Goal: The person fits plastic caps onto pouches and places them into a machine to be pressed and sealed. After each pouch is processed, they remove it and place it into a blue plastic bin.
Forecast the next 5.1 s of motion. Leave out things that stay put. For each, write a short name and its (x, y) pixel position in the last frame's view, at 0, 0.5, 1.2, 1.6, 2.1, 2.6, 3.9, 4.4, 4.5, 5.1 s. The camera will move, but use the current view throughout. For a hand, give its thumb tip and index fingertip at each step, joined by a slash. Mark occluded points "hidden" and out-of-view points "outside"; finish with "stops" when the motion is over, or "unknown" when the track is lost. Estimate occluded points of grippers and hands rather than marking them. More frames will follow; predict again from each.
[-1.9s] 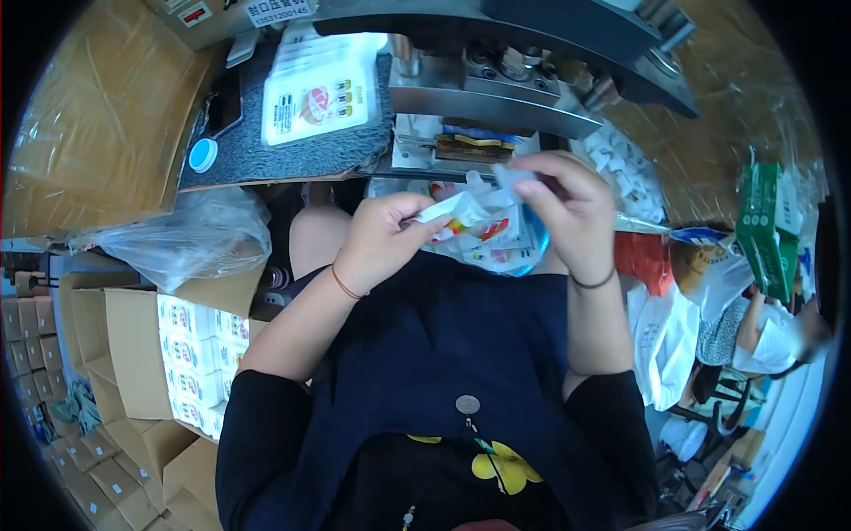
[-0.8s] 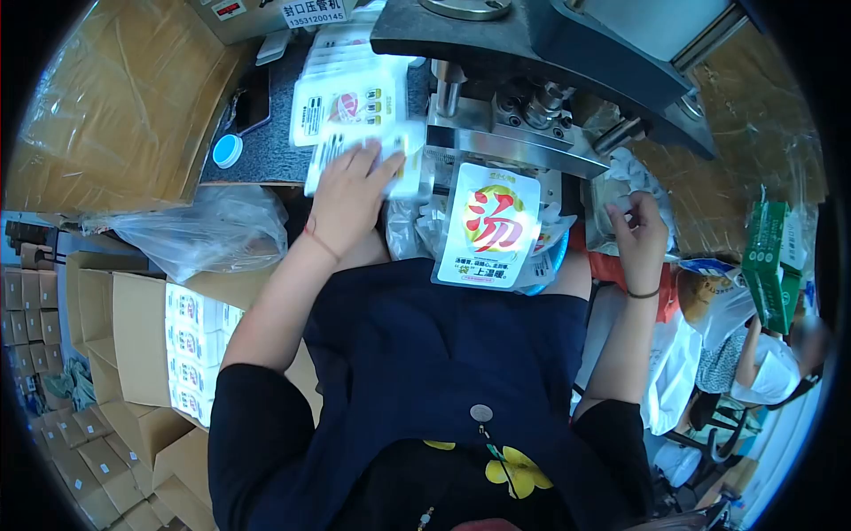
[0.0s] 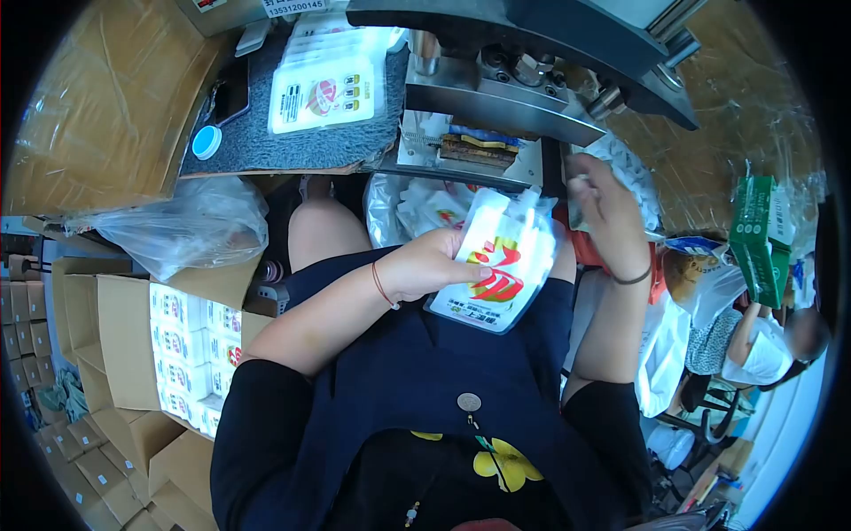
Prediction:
printed soup pouch: (496, 264) (519, 233) (519, 233) (519, 233) (519, 233) (519, 233) (519, 233) hidden hidden hidden
printed soup pouch: (324, 97) (317, 93) (465, 243) (487, 243) (451, 224) (461, 235) (467, 219) stops
white plastic spout cap: hidden hidden (499, 182) (510, 170) (488, 162) (497, 198) hidden hidden hidden hidden
left hand: (493, 268)/(503, 259) (382, 108)/(349, 77) (463, 235)/(456, 239) (484, 249)/(498, 237) (455, 218)/(460, 211) (462, 239)/(457, 238) (417, 263)/(410, 236) (290, 261)/(293, 254) (225, 243)/(222, 230) (213, 232)/(209, 239)
right hand: (573, 185)/(578, 161) (604, 181)/(608, 168) (509, 189)/(506, 182) (598, 182)/(607, 175) (601, 215)/(603, 206) (593, 207)/(593, 186) (489, 331)/(481, 325) (480, 264)/(482, 260) (481, 265)/(482, 260) (483, 261)/(469, 240)

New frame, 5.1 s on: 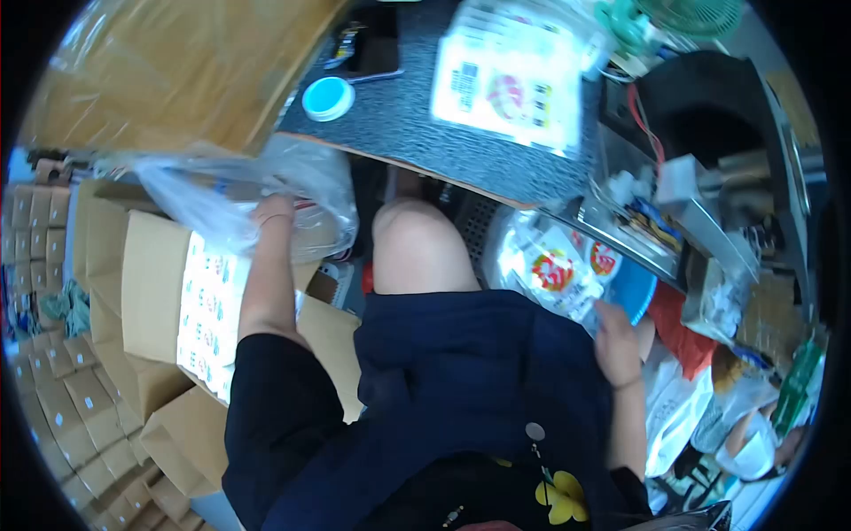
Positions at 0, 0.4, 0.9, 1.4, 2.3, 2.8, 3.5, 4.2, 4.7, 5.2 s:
printed soup pouch: (553, 271) (548, 265) (604, 306) hidden hidden hidden hidden hidden hidden hidden
printed soup pouch: hidden (286, 207) (515, 292) (663, 333) (663, 333) (663, 333) hidden hidden hidden hidden
printed soup pouch: (507, 96) (507, 96) (507, 96) (513, 104) (654, 345) (659, 373) (674, 319) (674, 319) (674, 319) hidden
printed soup pouch: hidden hidden hidden hidden (629, 200) (629, 200) (584, 165) (640, 344) (642, 358) (634, 295)
white plastic spout cap: hidden hidden hidden (730, 282) (705, 328) (693, 338) hidden hidden hidden hidden
white plastic spout cap: hidden hidden hidden hidden hidden hidden (703, 315) (692, 317) (696, 331) hidden
left hand: (286, 196)/(278, 201) (264, 190)/(255, 194) (517, 330)/(528, 329) (533, 146)/(540, 102) (634, 348)/(623, 340) (637, 368)/(634, 364) (577, 194)/(592, 155) (638, 335)/(629, 332) (647, 356)/(645, 350) (623, 237)/(614, 212)
right hand: (601, 328)/(596, 304) (559, 293)/(547, 280) (715, 294)/(719, 284) (728, 289)/(735, 276) (707, 335)/(711, 318) (695, 340)/(697, 323) (703, 318)/(706, 307) (693, 312)/(696, 303) (701, 329)/(695, 313) (703, 304)/(709, 293)

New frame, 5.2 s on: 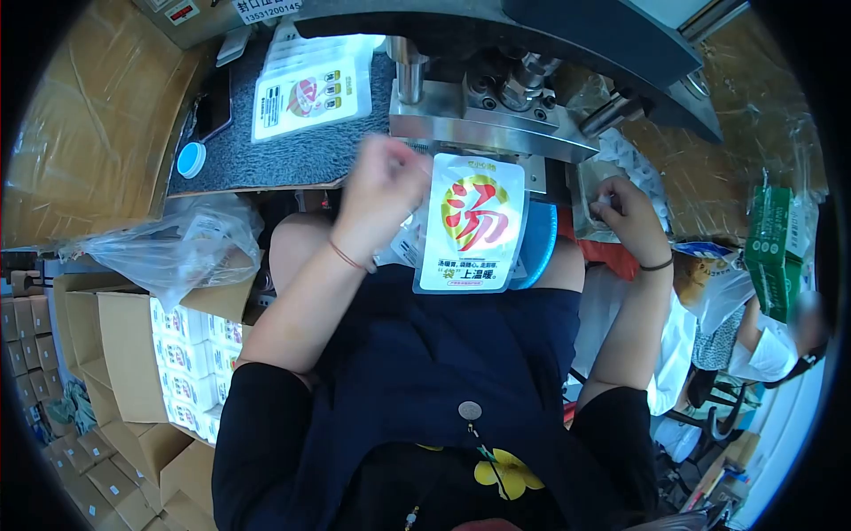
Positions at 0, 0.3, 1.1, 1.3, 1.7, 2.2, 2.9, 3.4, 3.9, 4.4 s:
printed soup pouch: (307, 98) (324, 142) (496, 276) (475, 223) (470, 225) (470, 225) (470, 225) hidden hidden hidden
printed soup pouch: hidden (308, 107) (308, 107) (308, 107) (316, 109) (466, 231) (511, 294) (476, 227) stops
printed soup pouch: hidden hidden hidden hidden hidden (309, 99) (309, 99) (309, 99) (344, 170) (487, 287)
white plastic spout cap: (601, 203) (627, 190) (524, 210) hidden hidden hidden hidden hidden hidden hidden
white plastic spout cap: hidden hidden hidden hidden hidden (561, 209) (556, 235) hidden hidden hidden
white plastic spout cap: hidden hidden hidden hidden hidden hidden hidden hidden (617, 200) (527, 222)
left hand: (424, 171)/(410, 153) (348, 176)/(351, 136) (488, 283)/(500, 274) (470, 221)/(480, 207) (341, 130)/(337, 92) (444, 254)/(435, 244) (504, 278)/(509, 283) (463, 205)/(467, 188) (348, 199)/(351, 173) (484, 270)/(488, 278)
right hand: (597, 209)/(601, 194) (615, 195)/(624, 184) (575, 189)/(576, 165) (610, 188)/(616, 172) (618, 179)/(623, 164) (556, 212)/(560, 202) (565, 224)/(558, 218) (605, 195)/(610, 179) (607, 196)/(620, 181) (527, 208)/(531, 203)

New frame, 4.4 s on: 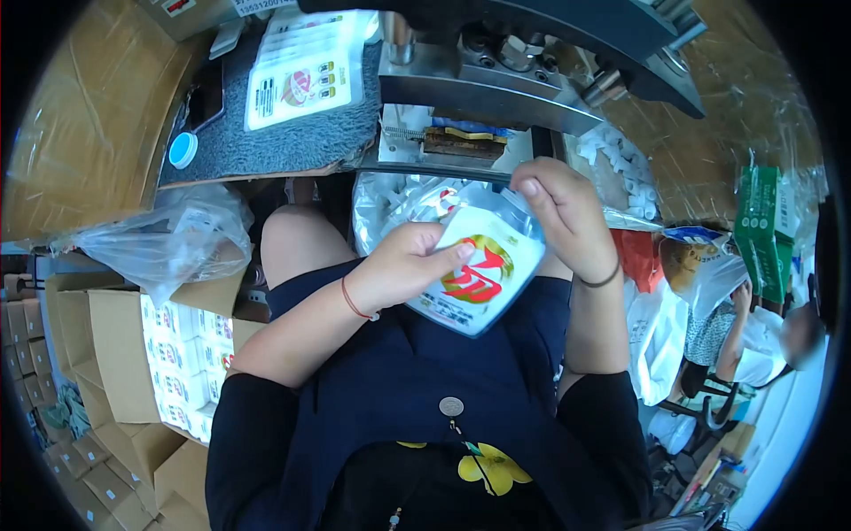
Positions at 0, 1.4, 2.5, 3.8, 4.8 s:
printed soup pouch: (477, 267) (459, 206) hidden hidden hidden
printed soup pouch: (300, 88) (346, 150) (462, 205) (449, 218) hidden
printed soup pouch: hidden (299, 84) (299, 84) (489, 268) (463, 210)
printed soup pouch: hidden hidden hidden (320, 116) (327, 145)
left hand: (474, 249)/(478, 258) (333, 168)/(335, 145) (432, 170)/(429, 148) (479, 259)/(475, 267) (347, 172)/(347, 131)
right hand: (515, 185)/(519, 181) (561, 183)/(559, 176) (588, 158)/(593, 143) (520, 194)/(530, 187) (630, 164)/(631, 158)

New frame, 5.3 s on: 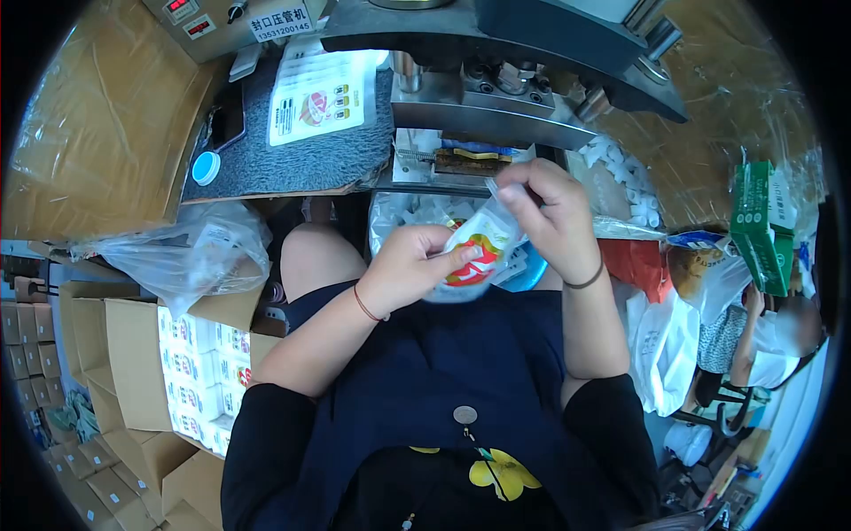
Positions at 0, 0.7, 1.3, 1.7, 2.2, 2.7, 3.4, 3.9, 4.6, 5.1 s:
printed soup pouch: (475, 254) (466, 219) (466, 219) (466, 219) (466, 219) hidden hidden hidden hidden hidden
printed soup pouch: (318, 108) (318, 108) (410, 201) (476, 262) (499, 279) (472, 224) hidden hidden hidden hidden
printed soup pouch: hidden hidden (318, 104) (318, 104) (318, 104) (318, 104) (467, 240) (482, 250) (468, 222) (468, 222)
printed soup pouch: hidden hidden hidden hidden hidden hidden (322, 97) (322, 97) (336, 166) (475, 263)
white plastic spout cap: hidden hidden (557, 199) (541, 194) (527, 210) hidden hidden hidden hidden hidden
white plastic spout cap: hidden hidden hidden hidden hidden hidden (530, 195) (496, 173) hidden hidden
white plastic spout cap: hidden hidden hidden hidden hidden hidden hidden hidden (623, 179) (512, 192)
left hand: (476, 253)/(470, 258) (419, 166)/(412, 146) (388, 210)/(397, 204) (473, 252)/(474, 256) (499, 281)/(508, 273) (370, 121)/(354, 112) (448, 248)/(442, 244) (477, 251)/(488, 238) (356, 194)/(352, 158) (467, 257)/(470, 262)
right hand: (511, 188)/(508, 183) (587, 166)/(590, 152) (545, 205)/(562, 191) (543, 196)/(543, 186) (560, 189)/(557, 170) (584, 169)/(590, 157) (510, 198)/(521, 184) (588, 178)/(588, 161) (610, 184)/(616, 172) (509, 197)/(515, 188)

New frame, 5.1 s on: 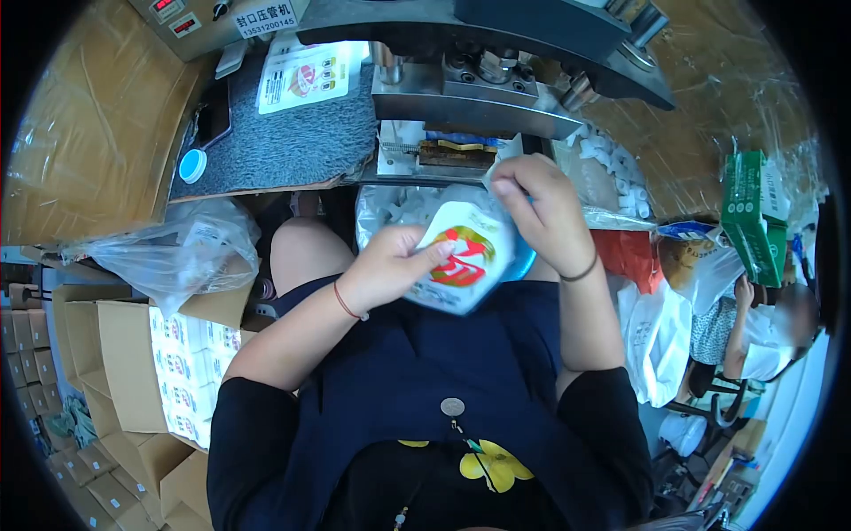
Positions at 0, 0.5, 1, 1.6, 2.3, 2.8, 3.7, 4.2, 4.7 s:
printed soup pouch: (460, 255) (498, 269) (458, 214) (458, 214) hidden hidden hidden hidden hidden
printed soup pouch: (304, 80) (304, 80) (304, 80) (401, 201) (459, 213) (449, 213) stops
printed soup pouch: hidden hidden hidden (303, 71) (303, 71) (294, 68) (484, 286) (439, 224) (438, 239)
white plastic spout cap: (496, 182) (525, 207) hidden hidden hidden hidden hidden hidden hidden
white plastic spout cap: hidden hidden hidden (484, 196) (462, 143) hidden hidden hidden hidden
white plastic spout cap: hidden hidden hidden hidden hidden hidden (521, 223) (460, 159) (467, 175)
left hand: (452, 249)/(455, 254) (487, 277)/(497, 275) (367, 117)/(354, 110) (392, 215)/(386, 208) (456, 220)/(468, 201) (345, 108)/(329, 76) (479, 268)/(492, 267) (448, 204)/(457, 195) (438, 224)/(448, 221)
right hand: (493, 187)/(500, 179) (535, 188)/(531, 185) (572, 160)/(574, 147) (500, 195)/(492, 185) (580, 164)/(584, 143) (580, 164)/(582, 150) (519, 226)/(514, 207) (559, 220)/(561, 214) (514, 225)/(519, 208)

